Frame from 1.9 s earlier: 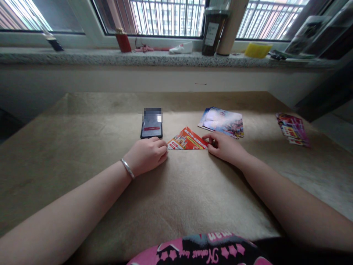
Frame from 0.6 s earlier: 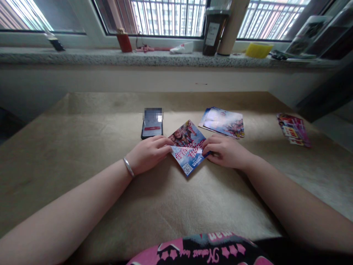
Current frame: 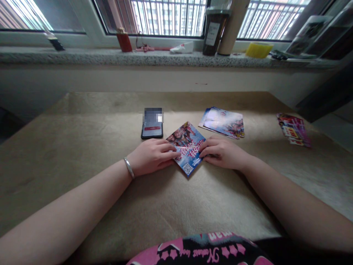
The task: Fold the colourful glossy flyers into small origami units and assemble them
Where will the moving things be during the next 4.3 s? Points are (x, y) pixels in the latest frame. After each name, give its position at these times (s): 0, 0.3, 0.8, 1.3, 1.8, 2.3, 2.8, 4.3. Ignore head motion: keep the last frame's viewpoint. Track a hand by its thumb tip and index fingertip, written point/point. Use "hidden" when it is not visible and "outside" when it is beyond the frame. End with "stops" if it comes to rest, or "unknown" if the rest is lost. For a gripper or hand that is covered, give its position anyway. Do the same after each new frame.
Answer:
red and blue glossy flyer: (188, 148) (187, 147) (184, 143) (181, 141) (179, 140) (179, 141) (179, 142) (182, 139)
left hand: (175, 162)/(180, 157) (174, 160)/(178, 159) (170, 157)/(171, 158) (180, 170)/(178, 160) (176, 152)/(174, 156) (173, 150)/(169, 152) (171, 148)/(168, 151) (177, 156)/(177, 150)
right hand: (204, 159)/(201, 160) (205, 159)/(200, 161) (199, 156)/(197, 159) (195, 155)/(193, 158) (195, 157)/(191, 159) (195, 153)/(189, 152) (195, 153)/(186, 151) (198, 149)/(192, 148)

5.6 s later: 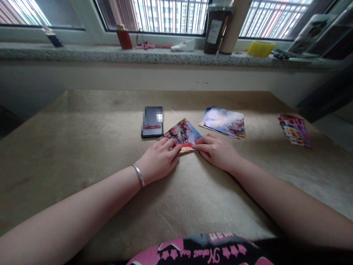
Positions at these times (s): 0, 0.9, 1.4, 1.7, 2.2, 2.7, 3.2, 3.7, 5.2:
left hand: (179, 156)/(182, 147) (183, 165)/(186, 150) (184, 166)/(188, 150) (184, 166)/(189, 150) (183, 166)/(190, 153) stops
right hand: (199, 150)/(192, 149) (198, 150)/(195, 151) (200, 150)/(196, 150) (197, 152)/(190, 152) (198, 153)/(191, 153) (201, 151)/(195, 153) (204, 150)/(200, 152) (213, 147)/(209, 150) (210, 145)/(210, 143)

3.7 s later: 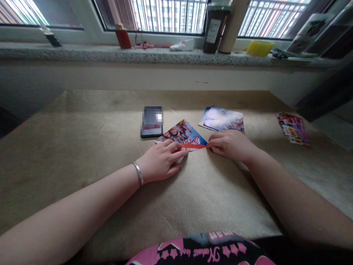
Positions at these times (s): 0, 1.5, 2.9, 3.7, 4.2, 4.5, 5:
left hand: (182, 166)/(188, 153) (182, 165)/(188, 153) (182, 166)/(188, 153) (181, 163)/(189, 152) (175, 161)/(182, 157) (169, 159)/(178, 159) (166, 158)/(176, 162)
right hand: (212, 146)/(208, 149) (209, 144)/(210, 142) (200, 154)/(193, 155) (199, 154)/(187, 152) (199, 154)/(188, 154) stops

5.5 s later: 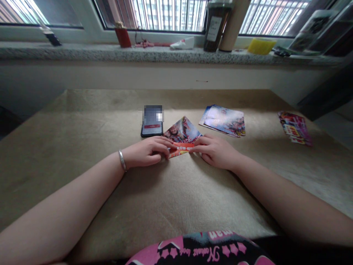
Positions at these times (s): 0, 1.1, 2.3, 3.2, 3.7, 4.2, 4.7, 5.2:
red and blue glossy flyer: (184, 138) (186, 138) (196, 148) (188, 145) (188, 144) (188, 142) (190, 142) (196, 142)
left hand: (161, 155)/(170, 162) (169, 154)/(173, 160) (177, 168)/(188, 159) (176, 154)/(179, 137) (178, 162)/(182, 150) (176, 157)/(181, 150) (176, 156)/(184, 151) (176, 153)/(182, 153)
right hand: (202, 152)/(190, 152) (216, 143)/(211, 149) (208, 137)/(199, 129) (202, 161)/(191, 148) (202, 160)/(191, 147) (207, 159)/(195, 154) (204, 155)/(200, 160) (206, 145)/(206, 149)

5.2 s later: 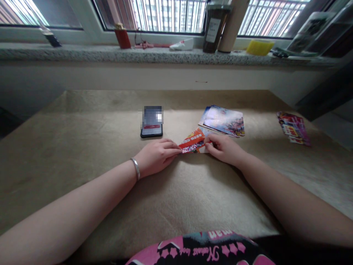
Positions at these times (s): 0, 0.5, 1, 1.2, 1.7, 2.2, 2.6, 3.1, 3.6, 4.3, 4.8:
left hand: (177, 154)/(183, 154) (177, 156)/(186, 152) (179, 160)/(188, 153) stops
right hand: (206, 146)/(207, 150) (205, 143)/(208, 143) (207, 141)/(209, 142) (207, 141)/(209, 141) (206, 140)/(209, 141) (207, 139)/(210, 141) (204, 139)/(201, 135) (192, 148)/(195, 148) (192, 147)/(195, 146) (190, 148)/(192, 144) (190, 152)/(185, 155)

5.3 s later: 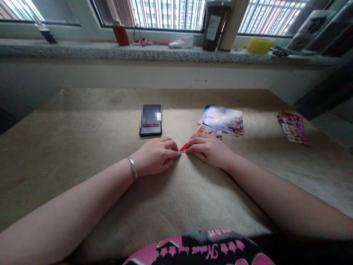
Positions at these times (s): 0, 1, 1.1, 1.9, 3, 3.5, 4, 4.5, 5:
right hand: (190, 151)/(185, 154) (190, 151)/(185, 154) (190, 151)/(185, 154) (190, 152)/(184, 153) (195, 151)/(190, 151) (195, 149)/(192, 150) (200, 147)/(198, 150) (207, 145)/(204, 149) (201, 147)/(198, 150)

